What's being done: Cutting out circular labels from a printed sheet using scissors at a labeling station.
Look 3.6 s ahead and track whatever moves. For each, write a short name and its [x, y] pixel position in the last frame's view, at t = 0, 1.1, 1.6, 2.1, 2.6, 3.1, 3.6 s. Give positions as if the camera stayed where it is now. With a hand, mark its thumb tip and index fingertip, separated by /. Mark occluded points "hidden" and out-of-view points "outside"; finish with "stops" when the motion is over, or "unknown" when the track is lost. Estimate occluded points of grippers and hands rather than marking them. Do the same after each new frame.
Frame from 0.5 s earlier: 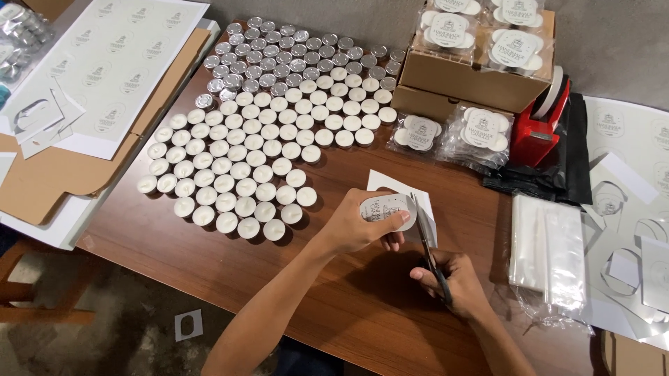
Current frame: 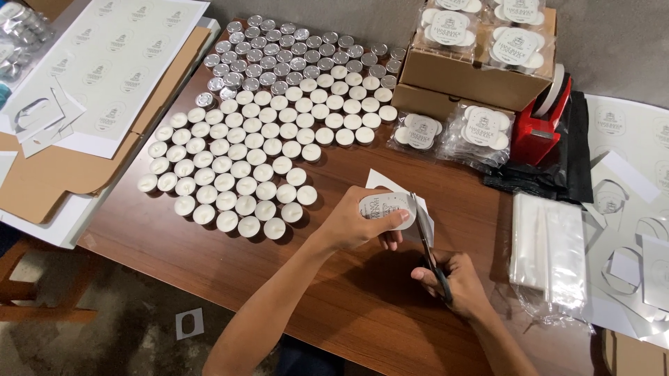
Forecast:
black-handled scissors: [430, 256] [427, 256] [465, 223] [463, 239] [461, 245] stops
oval printed label: [388, 210] [383, 209] [401, 203] [420, 203] [449, 218] [443, 210] [443, 210]
white paper square with oval cutout: [405, 200] [401, 203] [383, 222] [383, 222] [383, 222] [383, 222] [378, 240]
left hand: [407, 215]/[404, 222] [401, 217]/[397, 225] [395, 198]/[398, 180] [421, 206]/[417, 213] [433, 219]/[424, 223] [364, 170]/[375, 193] [346, 159]/[360, 180]
right hand: [410, 270]/[437, 285] [406, 269]/[437, 286] [466, 252]/[472, 249] [469, 255]/[470, 250] [460, 230]/[458, 224] [427, 229]/[440, 223] [396, 256]/[424, 229]

